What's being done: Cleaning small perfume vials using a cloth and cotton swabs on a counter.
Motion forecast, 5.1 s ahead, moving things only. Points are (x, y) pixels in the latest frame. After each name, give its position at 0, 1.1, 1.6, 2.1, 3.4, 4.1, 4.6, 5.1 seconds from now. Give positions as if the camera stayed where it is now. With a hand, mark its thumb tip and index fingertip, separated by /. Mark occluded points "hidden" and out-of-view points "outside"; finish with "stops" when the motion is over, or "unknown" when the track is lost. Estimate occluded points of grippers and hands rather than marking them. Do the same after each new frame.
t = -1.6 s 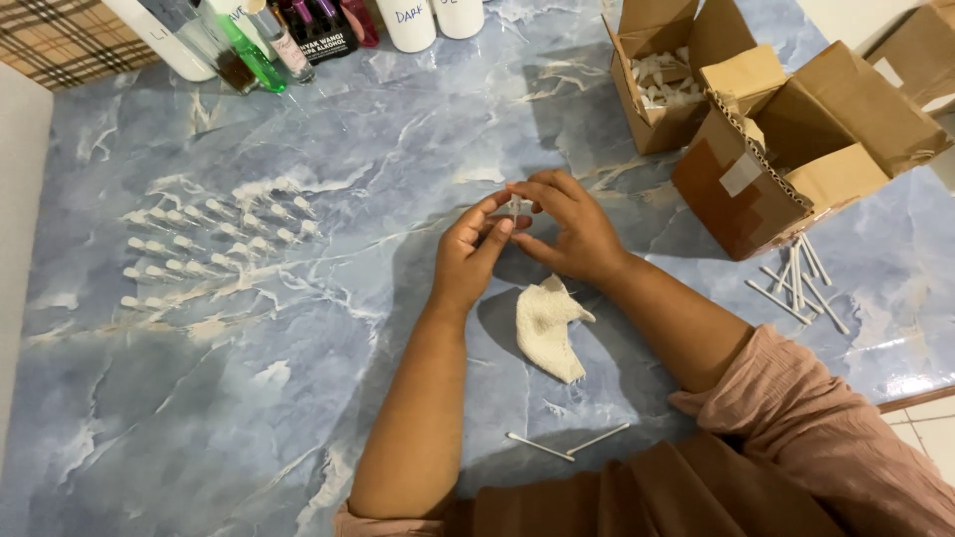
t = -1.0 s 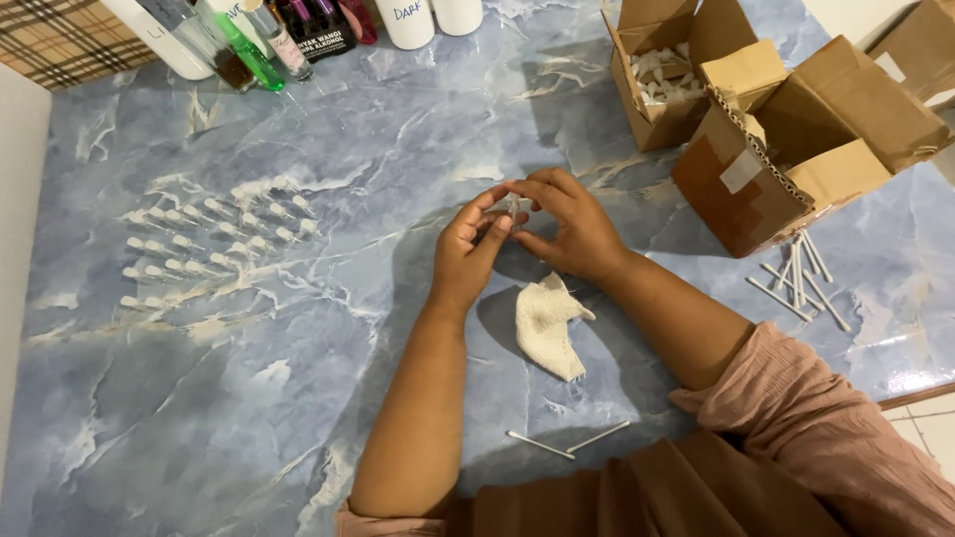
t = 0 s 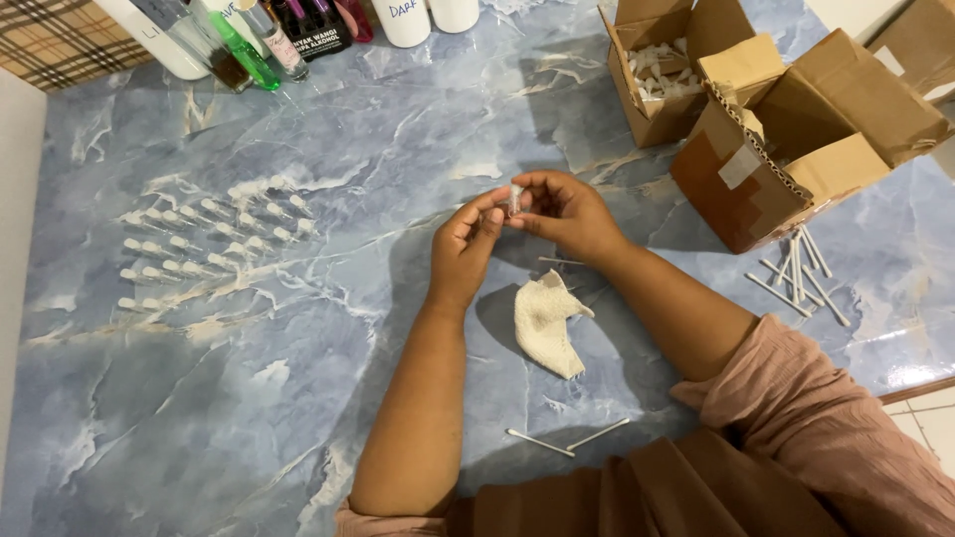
small clear vial with white cap: (515, 200) (502, 195) (321, 246) (188, 310) (191, 297) stops
left hand: (501, 209)/(507, 184) (498, 208)/(490, 186) (322, 262)/(309, 240) (191, 331)/(167, 310) (189, 329)/(182, 313) (321, 331)/(329, 321) (539, 247)/(543, 216) (541, 251)/(541, 214)
right hand: (512, 225)/(513, 182) (505, 212)/(503, 185) (340, 257)/(330, 240) (207, 309)/(203, 301) (214, 303)/(210, 288) (398, 335)/(370, 314) (540, 242)/(535, 223) (540, 251)/(537, 234)

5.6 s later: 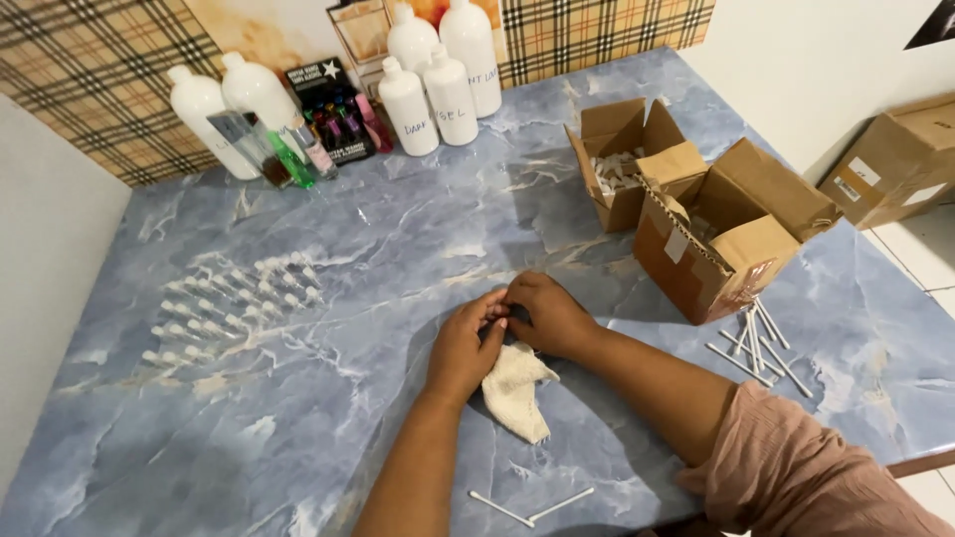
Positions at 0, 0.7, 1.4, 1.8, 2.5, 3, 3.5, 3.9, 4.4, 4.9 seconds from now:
small clear uncapped vial: hidden hidden hidden hidden hidden hidden hidden hidden (580, 232) (506, 312)
left hand: (504, 322)/(505, 288) (506, 323)/(506, 287) (504, 293)/(507, 263) (664, 189)/(690, 150) (689, 220)/(677, 210) (692, 221)/(679, 231) (702, 223)/(683, 229) (690, 218)/(708, 199) (592, 238)/(588, 220) (512, 322)/(508, 306)
right hand: (509, 324)/(505, 306) (510, 323)/(505, 307) (516, 288)/(514, 271) (708, 172)/(693, 161) (724, 236)/(723, 249) (717, 237)/(719, 251) (713, 222)/(713, 230) (714, 185)/(718, 172) (569, 231)/(574, 214) (513, 313)/(507, 296)

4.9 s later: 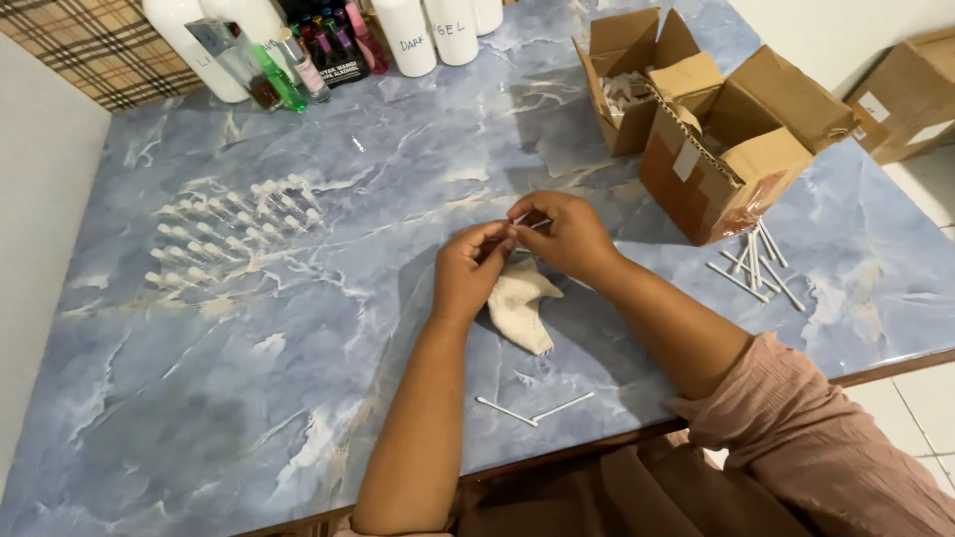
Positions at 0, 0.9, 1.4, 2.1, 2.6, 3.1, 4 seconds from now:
small clear uncapped vial: (510, 230) (492, 235) (488, 231) (488, 232) (488, 233) (479, 235) (501, 239)
white cotton swab: (551, 246) (526, 253) (530, 258) (533, 243) stops
left hand: (516, 239)/(512, 224) (490, 238)/(493, 216) (487, 235)/(490, 213) (488, 235)/(490, 213) (493, 238)/(492, 215) (485, 233)/(483, 213) (507, 244)/(500, 224)
right hand: (517, 231)/(511, 213) (537, 256)/(533, 245) (549, 258)/(551, 253) (553, 245)/(549, 239) (562, 240)/(567, 242) (523, 272)/(534, 253) (513, 247)/(510, 229)

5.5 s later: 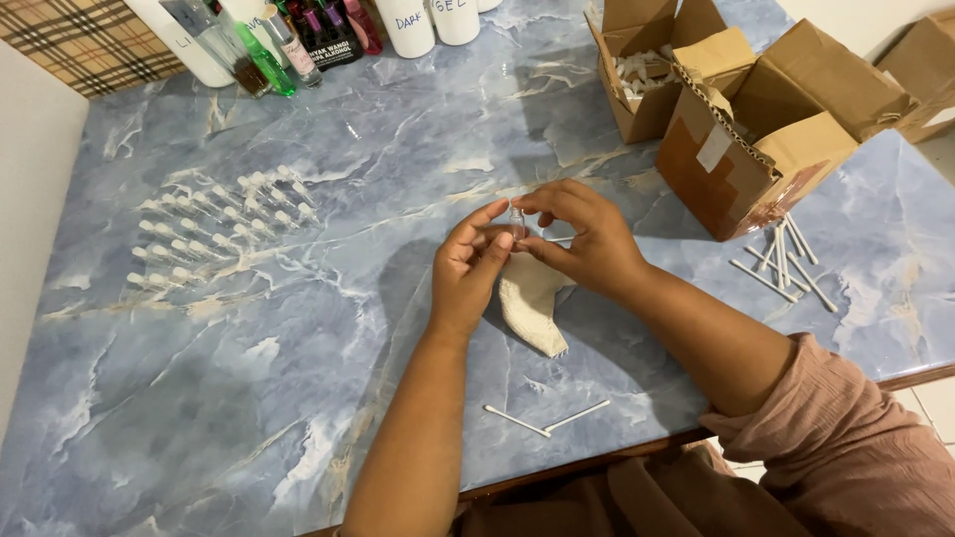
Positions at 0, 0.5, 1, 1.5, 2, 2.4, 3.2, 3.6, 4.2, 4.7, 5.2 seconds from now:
small clear uncapped vial: (518, 222) (512, 227) (517, 228) (515, 229) (484, 219) (476, 214) (489, 216) (501, 225) (478, 223) (482, 224) (491, 220)
cream cloth: (531, 304) (531, 304) (531, 304) (531, 304) (531, 304) (533, 303) (553, 252) (539, 252) (512, 239) (516, 241) (529, 235)
left hand: (509, 236)/(502, 198) (512, 237)/(485, 205) (517, 239)/(498, 206) (527, 241)/(515, 215) (496, 226)/(483, 203) (489, 225)/(476, 201) (501, 228)/(490, 203) (517, 239)/(504, 214) (491, 226)/(476, 205) (495, 226)/(479, 204) (508, 232)/(493, 207)
right hand: (514, 240)/(517, 202) (520, 237)/(520, 216) (521, 232)/(522, 218) (518, 235)/(517, 216) (533, 265)/(545, 242) (530, 286)/(540, 271) (534, 219)/(532, 207) (527, 219)/(517, 211) (522, 238)/(554, 210) (522, 238)/(530, 219) (526, 234)/(530, 239)

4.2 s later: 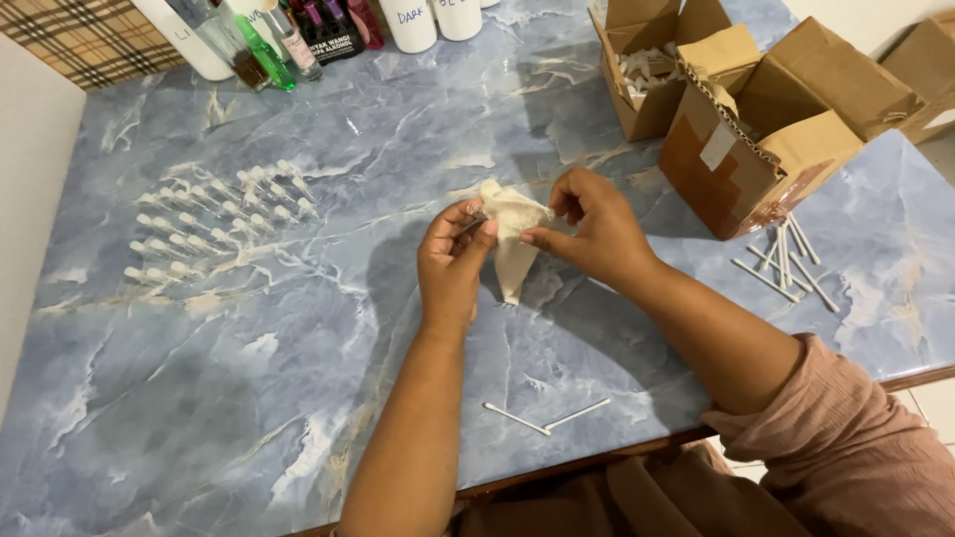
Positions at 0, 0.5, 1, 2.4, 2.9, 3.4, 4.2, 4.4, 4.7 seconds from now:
small clear uncapped vial: (479, 219) (483, 220) (492, 217) (506, 229) stops
cream cloth: (513, 236) (517, 238) (530, 231) (536, 244) (534, 246) (532, 240) (535, 234) stops
left hand: (492, 222)/(476, 201) (496, 222)/(480, 200) (509, 229)/(494, 203) (520, 240)/(507, 215) (517, 241)/(507, 214) (513, 231)/(505, 211) (515, 235)/(501, 201) (508, 232)/(495, 199) (508, 232)/(498, 213)
right hand: (522, 235)/(555, 207) (523, 235)/(530, 216) (527, 231)/(530, 236) (517, 227)/(524, 221) (510, 228)/(521, 226) (516, 238)/(525, 227) (514, 226)/(526, 224) stops

